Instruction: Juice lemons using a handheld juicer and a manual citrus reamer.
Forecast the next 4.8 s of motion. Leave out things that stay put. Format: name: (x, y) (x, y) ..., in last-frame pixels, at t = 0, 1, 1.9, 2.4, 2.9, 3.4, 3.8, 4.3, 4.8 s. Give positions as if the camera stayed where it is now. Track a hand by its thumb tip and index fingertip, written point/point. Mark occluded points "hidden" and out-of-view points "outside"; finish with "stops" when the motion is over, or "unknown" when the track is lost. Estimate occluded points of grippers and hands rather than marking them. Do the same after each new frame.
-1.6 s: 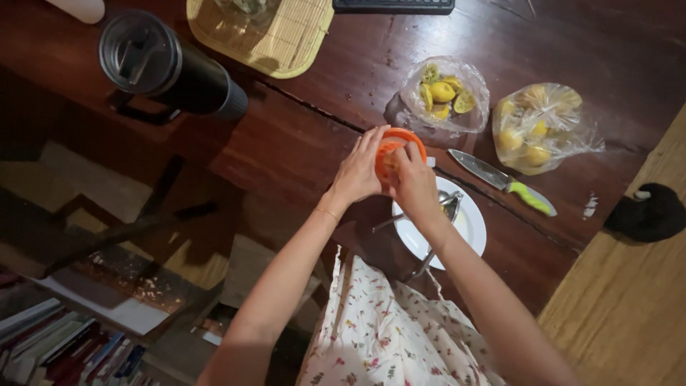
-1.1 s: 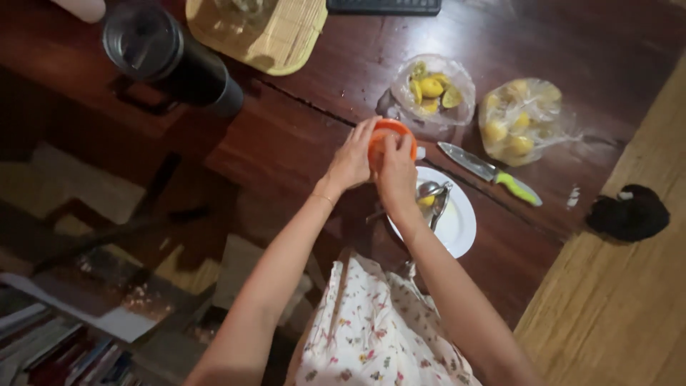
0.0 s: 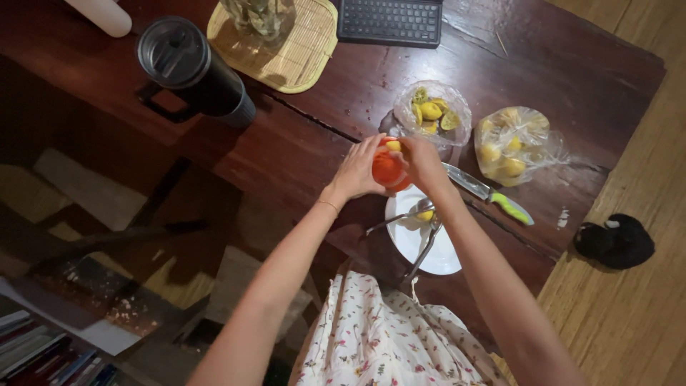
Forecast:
left hand: (389, 193)/(382, 132) (390, 160)/(393, 147) (380, 148)/(386, 142) (386, 146)/(387, 144) (386, 143)/(388, 142) (392, 146)/(389, 140) (384, 158)/(387, 146) (390, 165)/(392, 136) (386, 192)/(374, 136)
right hand: (391, 155)/(395, 139) (402, 158)/(399, 151) (397, 150)/(390, 147) (392, 148)/(391, 146) (390, 146)/(389, 145) (399, 147)/(396, 144) (403, 149)/(405, 139) (404, 151)/(402, 135) (380, 185)/(397, 143)

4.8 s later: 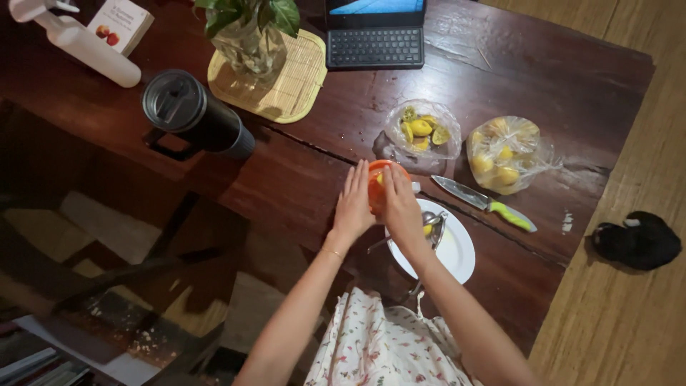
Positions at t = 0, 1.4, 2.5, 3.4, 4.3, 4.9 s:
yellow lemon half: (381, 178) (392, 177) (392, 171) (396, 169) (409, 165) (428, 99)
left hand: (382, 214)/(366, 161) (377, 192)/(370, 157) (385, 201)/(371, 157) (380, 187)/(375, 153) (391, 203)/(365, 150) (360, 197)/(350, 181)
right hand: (375, 208)/(387, 167) (378, 194)/(395, 168) (389, 176)/(385, 167) (396, 179)/(401, 165) (423, 170)/(414, 166) (433, 106)/(435, 99)

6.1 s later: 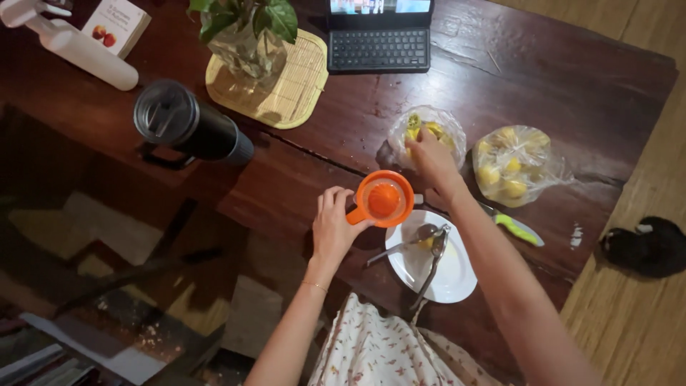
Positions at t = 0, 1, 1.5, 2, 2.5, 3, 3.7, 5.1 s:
yellow lemon half: hidden (453, 158) (450, 156) (448, 155) (434, 144) stops
left hand: (371, 222)/(351, 195) (422, 147)/(415, 127) (416, 148)/(410, 125) (426, 148)/(420, 126) (425, 154)/(427, 135) (389, 265)/(382, 260) (389, 264)/(381, 270) (387, 278)/(387, 296)
right hand: (415, 155)/(407, 144) (470, 151)/(445, 153) (466, 150)/(445, 155) (464, 149)/(443, 154) (460, 160)/(456, 167) (421, 287)/(440, 292) (428, 280)/(443, 261) (405, 260)/(404, 246)

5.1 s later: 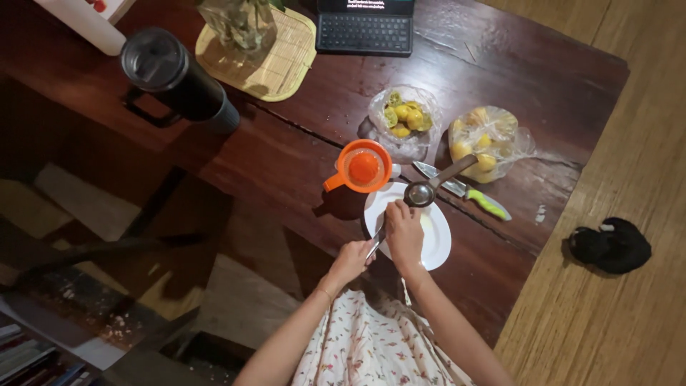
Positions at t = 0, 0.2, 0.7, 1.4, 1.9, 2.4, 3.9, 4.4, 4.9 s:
orange plastic citrus reamer: (364, 166) (364, 166) (364, 166) (364, 166) (364, 166) (356, 165) (370, 165) (421, 215) (417, 236)
metal handheld lemon squeezer: (406, 204) (404, 203) (404, 202) (402, 181) (371, 180) (323, 170) (330, 163) (352, 161) (369, 170)
yellow lemon half: hidden (390, 215) (396, 208) (396, 193) (379, 179) (331, 167) (334, 161) (356, 160) (373, 173)
left hand: (371, 240)/(371, 259) (370, 239)/(370, 259) (369, 239)/(372, 257) (371, 235)/(378, 253) (361, 222)/(375, 227) (317, 218)/(330, 221) (328, 207)/(339, 211) (347, 207)/(357, 212) (366, 215)/(375, 220)
right hand: (388, 220)/(388, 206) (393, 228)/(397, 206) (467, 144)/(463, 130) (475, 122)/(480, 112) (377, 198)/(372, 167) (356, 191)/(362, 140) (361, 195)/(382, 131) (411, 244)/(434, 187) (414, 235)/(433, 187)

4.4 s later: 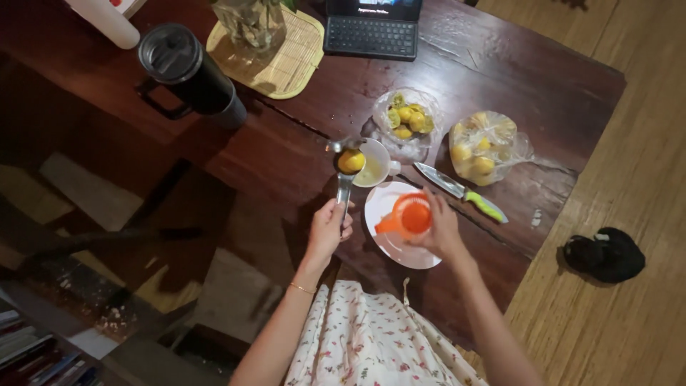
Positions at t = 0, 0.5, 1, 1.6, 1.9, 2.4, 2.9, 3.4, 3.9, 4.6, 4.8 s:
orange plastic citrus reamer: (414, 216) (409, 236) stops
metal handheld lemon squeezer: (348, 161) (364, 172) (357, 171) (360, 177) (351, 174) (364, 166) (376, 164) (373, 158) (374, 157) (372, 164) (372, 163)
yellow lemon half: (352, 161) (367, 176) (364, 170) (362, 180) (361, 177) (360, 174) (373, 173) (369, 166) (369, 164) hidden hidden
left hand: (343, 203)/(352, 209) (361, 213)/(370, 218) (365, 205)/(373, 209) (355, 180)/(388, 187) (345, 169)/(383, 182) (377, 171)/(393, 181) (398, 172)/(406, 193) (399, 166)/(406, 182) (401, 168)/(404, 176) (397, 177)/(398, 180) (396, 178)/(394, 182)
right hand: (403, 243)/(426, 187) (407, 233)/(425, 187) (361, 170)/(364, 161) (374, 166)/(369, 161) (363, 179)/(363, 144) (401, 182)/(391, 194) (411, 187)/(398, 202) (407, 179)/(399, 189) (407, 175)/(403, 182) (401, 186)/(397, 191) (399, 185)/(392, 187)

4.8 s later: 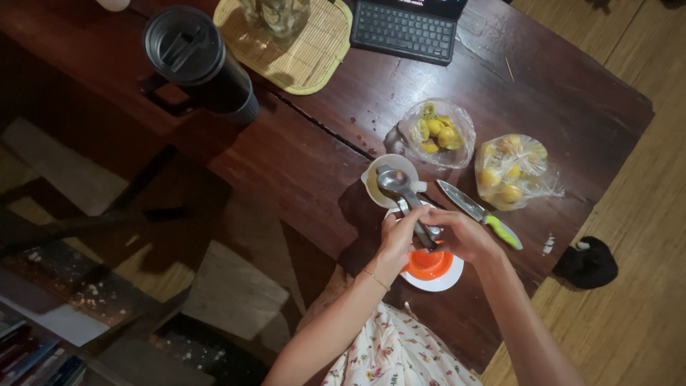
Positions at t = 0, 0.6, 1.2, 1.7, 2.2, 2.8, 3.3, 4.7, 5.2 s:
metal handheld lemon squeezer: (398, 186) (402, 172) (398, 178) (397, 177) (401, 175) (405, 177) (406, 165) (415, 145) (417, 143)
left hand: (424, 207)/(419, 208) (430, 174)/(436, 181) (427, 186)/(433, 185) (429, 180)/(433, 182) (428, 174)/(434, 181) (413, 208)/(422, 206) (387, 176)/(388, 151) (430, 163)/(426, 127) (430, 161)/(428, 128)
right hand: (427, 216)/(417, 215) (440, 181)/(432, 182) (433, 195)/(425, 183) (437, 186)/(427, 187) (430, 182)/(464, 175) (447, 147)/(445, 135) (454, 120)/(426, 128) (445, 108)/(424, 134) (445, 110)/(425, 133)

